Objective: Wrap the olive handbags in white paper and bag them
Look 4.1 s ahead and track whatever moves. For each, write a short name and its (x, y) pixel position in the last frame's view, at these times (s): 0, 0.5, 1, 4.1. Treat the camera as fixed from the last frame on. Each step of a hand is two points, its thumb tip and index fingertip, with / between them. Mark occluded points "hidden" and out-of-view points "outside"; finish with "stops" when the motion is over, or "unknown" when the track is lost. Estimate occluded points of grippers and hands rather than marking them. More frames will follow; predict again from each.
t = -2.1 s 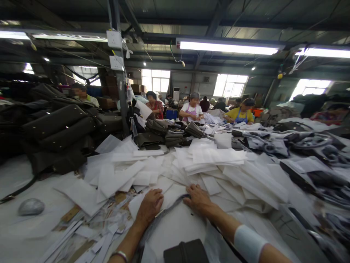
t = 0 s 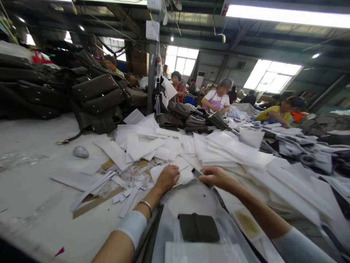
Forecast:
coiled paper-wrapped bag strap: (196, 175) (186, 198) (190, 198) (184, 218)
left hand: (178, 175)/(181, 176) (178, 183)/(181, 180) (187, 195)/(180, 189) (187, 191)/(186, 185)

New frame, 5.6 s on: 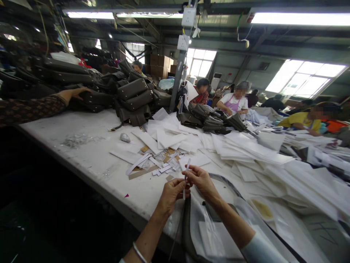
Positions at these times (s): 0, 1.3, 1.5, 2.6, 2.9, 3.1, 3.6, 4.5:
short brown-and-white cardboard strip: (186, 175) (179, 176) (176, 176) (175, 194) stops
long brown-and-white cardboard strip: hidden hidden hidden (142, 176) (152, 174) (163, 177) (167, 183) (171, 180)
left hand: (187, 181)/(188, 183) (187, 184)/(187, 186) (182, 180)/(181, 183) (152, 170)/(155, 169) (153, 171)/(153, 175) (156, 175)/(155, 182) (165, 185)/(167, 175) (168, 185)/(169, 181)
right hand: (184, 171)/(183, 168) (186, 176)/(184, 176) (182, 180)/(181, 179) (184, 173)/(188, 164) (181, 173)/(179, 170) (170, 180)/(168, 173) (164, 181)/(164, 174) (164, 194)/(164, 189)

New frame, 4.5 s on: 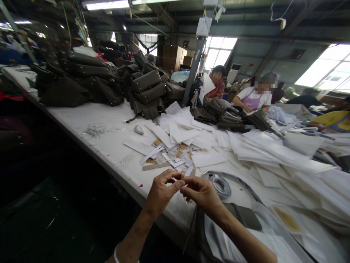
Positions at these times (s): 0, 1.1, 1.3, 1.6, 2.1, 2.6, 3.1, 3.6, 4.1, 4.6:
long brown-and-white cardboard strip: (186, 175) (186, 191) (185, 184) (182, 179) (171, 186) (171, 186) (171, 186) (171, 186) (171, 186) hidden
bunch of cardboard and paper strips: (175, 156) (175, 156) (175, 156) (175, 156) (175, 156) (182, 153) (181, 151) (181, 148) (187, 152) (196, 164)
left hand: (184, 181)/(185, 177) (189, 186)/(193, 184) (186, 185)/(188, 182) (177, 179)/(177, 173) (180, 167)/(178, 162) (196, 162)/(193, 157) unknown
right hand: (180, 189)/(179, 184) (190, 183)/(183, 177) (185, 185)/(181, 175) (195, 176)/(191, 168) (198, 172)/(195, 169) (200, 176)/(196, 174) (196, 179)/(192, 178) (193, 179)/(190, 178) (193, 167)/(197, 151) (197, 161)/(197, 160)

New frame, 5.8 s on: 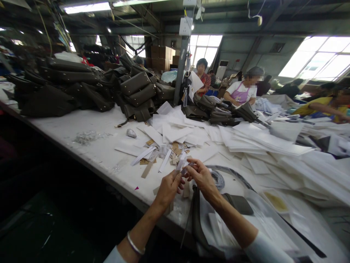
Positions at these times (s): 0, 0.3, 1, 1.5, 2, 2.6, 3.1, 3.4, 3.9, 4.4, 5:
bunch of cardboard and paper strips: (180, 169) (180, 172) (175, 182) (174, 168) (180, 169) (177, 169) (179, 171) (180, 169) (173, 179) (170, 173) (182, 166)
left hand: (183, 173)/(185, 177) (183, 174)/(185, 175) (179, 170)/(181, 172) (172, 172)/(174, 170) (177, 175)/(181, 169) (178, 170)/(181, 172) (178, 175)/(182, 167) (180, 173)/(183, 168) (179, 168)/(182, 166) (173, 160)/(173, 160) (185, 164)/(187, 167)
right hand: (186, 166)/(186, 161) (187, 166)/(185, 163) (187, 171)/(184, 159) (186, 163)/(187, 160) (184, 164)/(183, 159) (185, 163)/(182, 160) (186, 163)/(185, 159) (186, 164)/(184, 158) (183, 167)/(182, 159) (194, 161)/(193, 157) (191, 164)/(191, 157)

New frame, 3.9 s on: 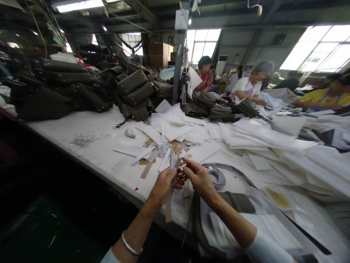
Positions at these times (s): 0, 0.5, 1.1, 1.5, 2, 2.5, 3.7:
bunch of cardboard and paper strips: (172, 179) (170, 173) (181, 166) (173, 174) (175, 179) (177, 176) (175, 176)
left hand: (178, 167)/(181, 165) (172, 159)/(172, 160) (184, 163)/(186, 167) (170, 159)/(169, 156) (168, 187)/(170, 183) (165, 181)/(170, 177) (163, 181)/(170, 177)
right hand: (182, 167)/(181, 158) (193, 160)/(192, 156) (190, 164)/(190, 157) (192, 163)/(192, 161) (190, 174)/(188, 168) (191, 175)/(187, 170) (181, 173)/(182, 166)

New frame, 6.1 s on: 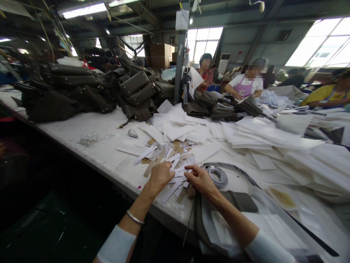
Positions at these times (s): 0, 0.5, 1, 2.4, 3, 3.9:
bunch of cardboard and paper strips: (176, 178) (177, 177) (178, 177) (172, 165) stops
narrow bendable cardboard strip: (186, 172) (190, 171) (191, 176) (271, 230) (233, 174) (220, 174)
left hand: (172, 171)/(171, 167) (170, 169)/(171, 167) (169, 168)/(172, 170) (210, 168)/(212, 166) (209, 169)/(210, 166) (217, 166)/(218, 165)
right hand: (185, 173)/(184, 169) (187, 171)/(187, 168) (192, 169)/(191, 165) (265, 229)/(270, 235) (233, 175)/(234, 179) (225, 169)/(219, 170)

